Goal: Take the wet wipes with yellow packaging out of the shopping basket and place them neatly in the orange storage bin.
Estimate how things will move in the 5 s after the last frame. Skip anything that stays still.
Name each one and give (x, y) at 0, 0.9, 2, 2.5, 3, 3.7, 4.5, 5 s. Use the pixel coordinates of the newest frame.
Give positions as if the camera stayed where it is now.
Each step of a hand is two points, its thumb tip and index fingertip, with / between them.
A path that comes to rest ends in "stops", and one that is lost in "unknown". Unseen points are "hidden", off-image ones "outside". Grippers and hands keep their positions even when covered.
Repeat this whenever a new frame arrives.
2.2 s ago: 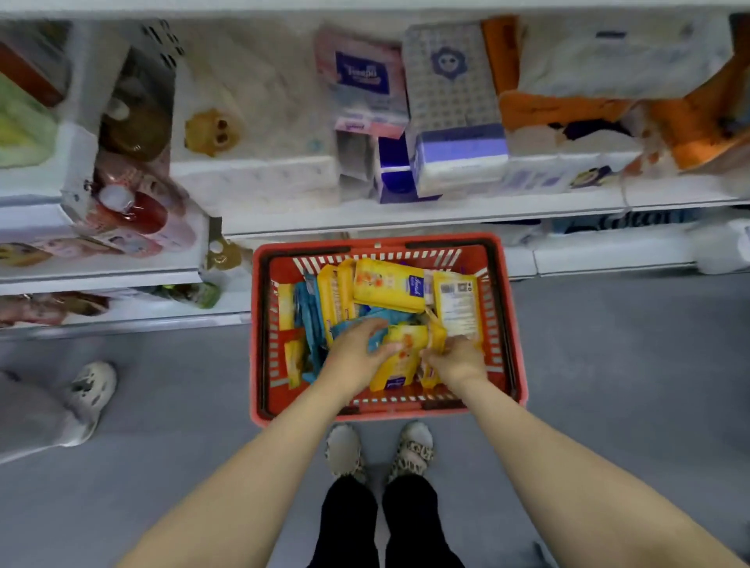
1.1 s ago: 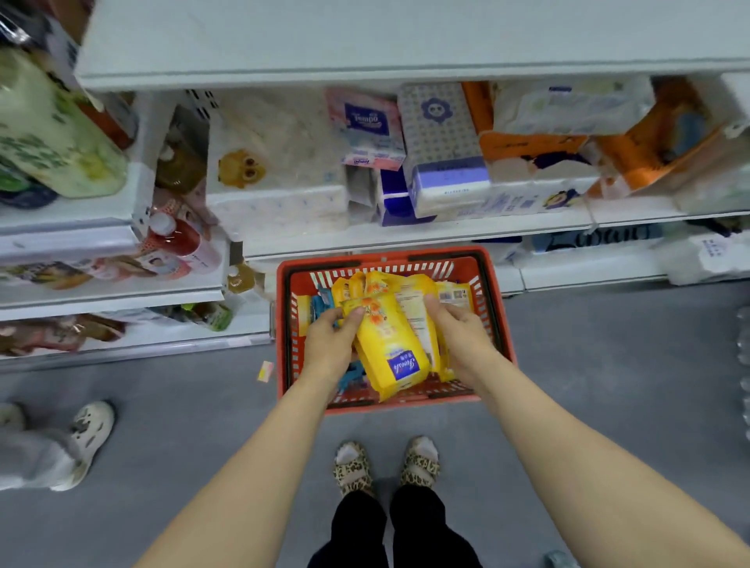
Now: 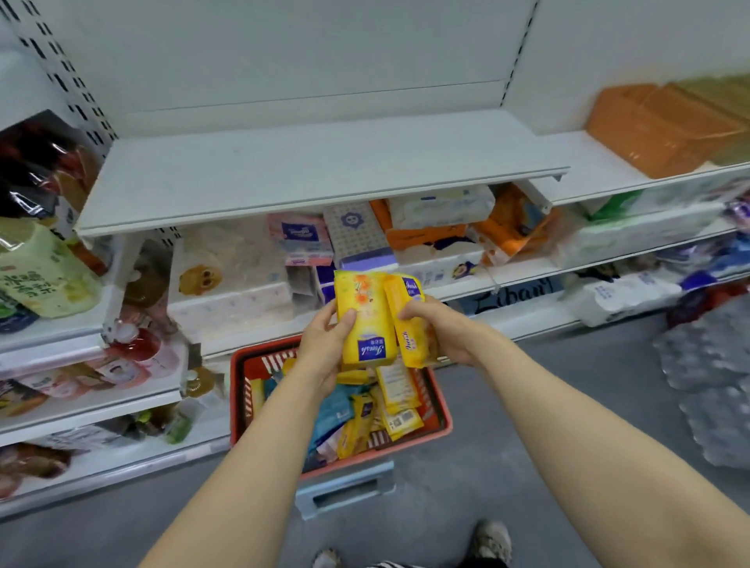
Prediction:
yellow wet wipes pack: (363, 319) (698, 170) (629, 74) (613, 85) (624, 89) (635, 146) (630, 158) (633, 155)
yellow wet wipes pack: (411, 319) outside (678, 83) (640, 117) (674, 94) (674, 94) (637, 115) (646, 108)
left hand: (355, 310)/(350, 298) (695, 163)/(677, 154) (620, 64)/(621, 71) (608, 69)/(595, 81) (619, 74)/(610, 84) (636, 98)/(620, 94) (634, 100)/(622, 97) (634, 101)/(617, 100)
right hand: (393, 317)/(393, 307) (749, 161)/(721, 164) (648, 95)/(646, 99) (614, 124)/(602, 113) (639, 69)/(625, 80) (644, 131)/(627, 128) (613, 138)/(602, 122) (637, 151)/(610, 127)

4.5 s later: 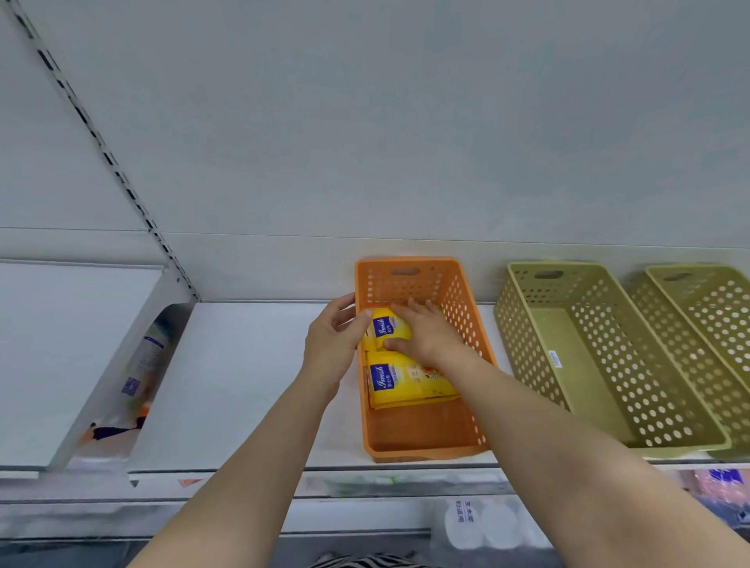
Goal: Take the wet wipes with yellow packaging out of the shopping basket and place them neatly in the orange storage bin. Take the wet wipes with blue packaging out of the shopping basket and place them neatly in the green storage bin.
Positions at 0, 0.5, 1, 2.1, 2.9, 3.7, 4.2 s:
yellow wet wipes pack: (410, 378) (411, 377) (410, 367) (411, 368) outside hidden hidden
yellow wet wipes pack: (387, 327) (394, 322) (400, 319) (411, 334) stops
left hand: (368, 306)/(360, 291) (369, 307)/(359, 292) (372, 313)/(367, 294) (372, 331)/(370, 323) outside outside outside
right hand: (382, 340)/(394, 301) (391, 384)/(394, 316) (397, 377)/(394, 309) (392, 334)/(403, 332) outside outside outside

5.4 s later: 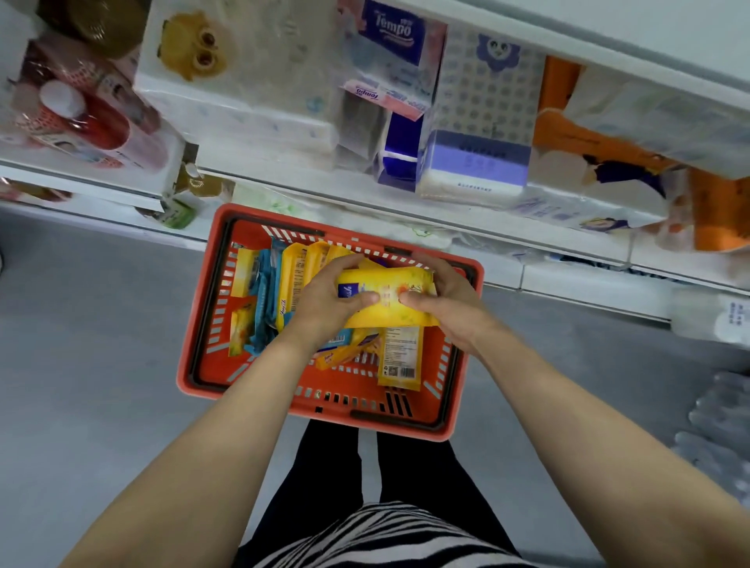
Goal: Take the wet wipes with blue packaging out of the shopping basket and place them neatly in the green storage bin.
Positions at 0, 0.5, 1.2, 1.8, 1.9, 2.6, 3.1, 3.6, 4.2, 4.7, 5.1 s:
yellow wet wipes pack: (366, 266) (354, 279) (335, 302) (390, 321) (424, 327) outside outside outside outside outside outside
yellow wet wipes pack: (387, 297) (420, 307) (401, 313) (443, 335) (491, 351) outside outside outside outside stops
left hand: (377, 294)/(364, 256) (356, 277)/(328, 244) (327, 305)/(320, 299) (394, 320)/(388, 307) (455, 337)/(438, 316) outside outside outside outside outside outside
right hand: (395, 302)/(407, 262) (418, 305)/(436, 292) (405, 311)/(409, 312) (450, 344)/(440, 314) (506, 362)/(483, 323) outside outside outside outside outside outside

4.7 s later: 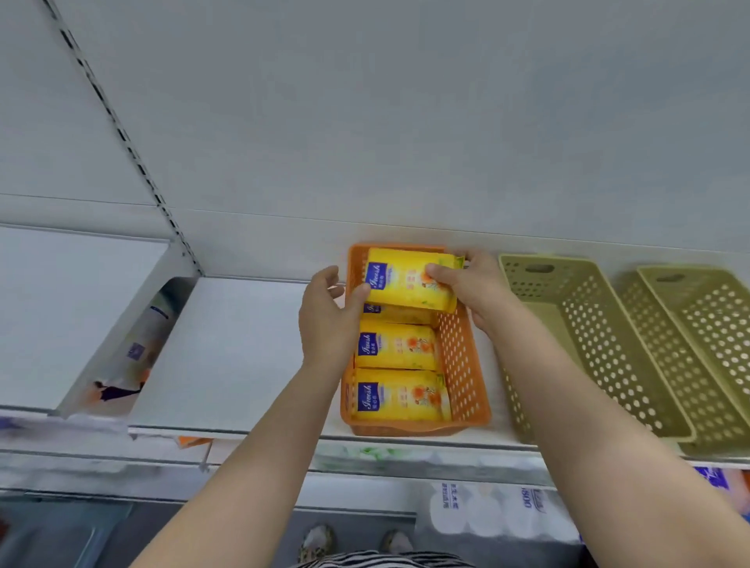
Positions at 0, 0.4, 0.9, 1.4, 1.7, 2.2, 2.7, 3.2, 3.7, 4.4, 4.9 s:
yellow wet wipes pack: (410, 279) (386, 288) (384, 295) (389, 296) (388, 296) hidden hidden hidden hidden hidden hidden
left hand: (364, 279)/(335, 264) (361, 294)/(355, 289) (361, 296)/(362, 288) (364, 297)/(361, 289) (358, 296)/(339, 284) outside outside outside outside outside outside
right hand: (423, 268)/(441, 256) (395, 283)/(421, 260) (382, 294)/(390, 278) (382, 297)/(399, 275) (386, 285)/(400, 274) (179, 332)/(194, 283) outside outside outside outside outside

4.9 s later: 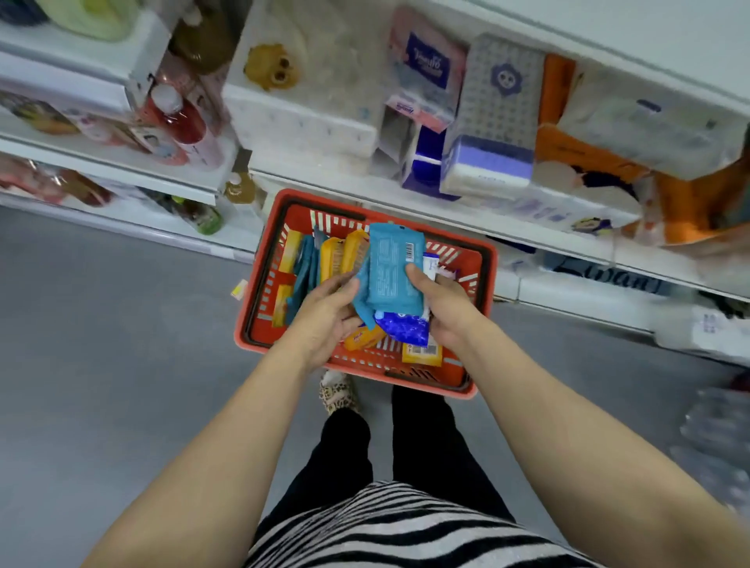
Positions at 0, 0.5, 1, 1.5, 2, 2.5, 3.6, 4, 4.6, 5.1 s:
light blue wet wipes pack: (395, 269) (455, 274) outside outside outside outside outside outside outside outside
light blue wet wipes pack: (364, 290) (411, 302) (688, 343) outside outside outside outside outside outside outside
light blue wet wipes pack: (363, 307) (405, 320) hidden hidden hidden hidden hidden hidden hidden outside
dark blue and white alcohol wipes pack: (407, 314) (455, 322) (696, 387) outside outside outside outside outside outside outside
left hand: (361, 287)/(359, 276) (405, 272)/(416, 286) (740, 376)/(701, 344) outside outside outside outside outside outside outside
right hand: (405, 268)/(402, 273) (462, 273)/(445, 280) (747, 363)/(726, 345) outside outside outside outside outside outside outside

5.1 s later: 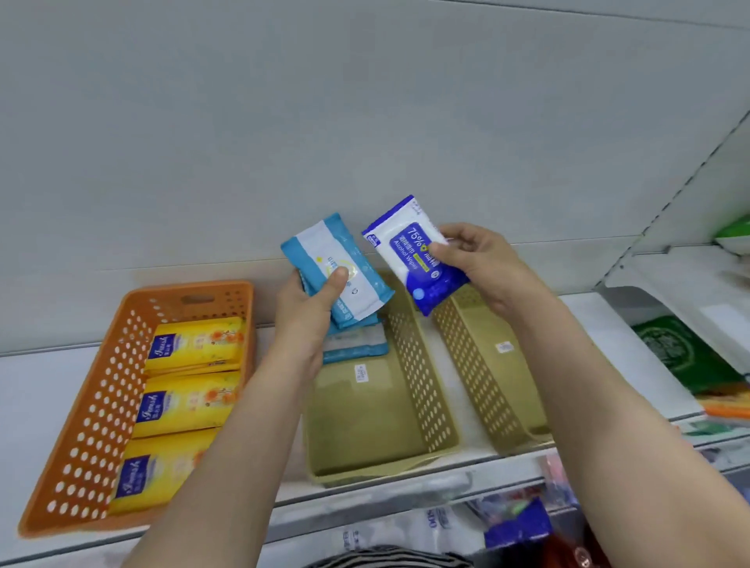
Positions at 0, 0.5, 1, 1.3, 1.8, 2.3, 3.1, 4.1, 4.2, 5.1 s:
light blue wet wipes pack: (355, 342) (355, 342) (355, 342) (355, 342) (355, 342) (355, 342) (339, 342) (329, 380) stops
light blue wet wipes pack: (336, 268) (446, 273) (439, 298) (446, 300) (432, 274) (355, 309) (356, 384) (356, 384) (356, 384) (346, 380)
light blue wet wipes pack: (340, 319) (446, 318) (446, 343) (451, 347) (378, 293) (305, 287) (274, 324) (338, 326) (338, 327) (365, 429)
dark blue and white alcohol wipes pack: (416, 254) (522, 313) (479, 329) (475, 328) (489, 328) stops
left hand: (345, 270)/(337, 263) (449, 270)/(438, 265) (442, 296)/(428, 292) (451, 301)/(435, 295) (417, 291)/(392, 276) (331, 304)/(312, 278) (278, 317)/(268, 301) (317, 314)/(286, 281) (317, 314)/(285, 283) (308, 343)/(313, 333)
right hand: (430, 250)/(431, 241) (515, 303)/(516, 293) (469, 322)/(475, 303) (463, 332)/(474, 315) (433, 277)/(437, 267) (357, 298)/(354, 259) (348, 352)/(366, 326) (342, 313)/(357, 299) (342, 318)/(361, 304) (339, 387)/(353, 331)

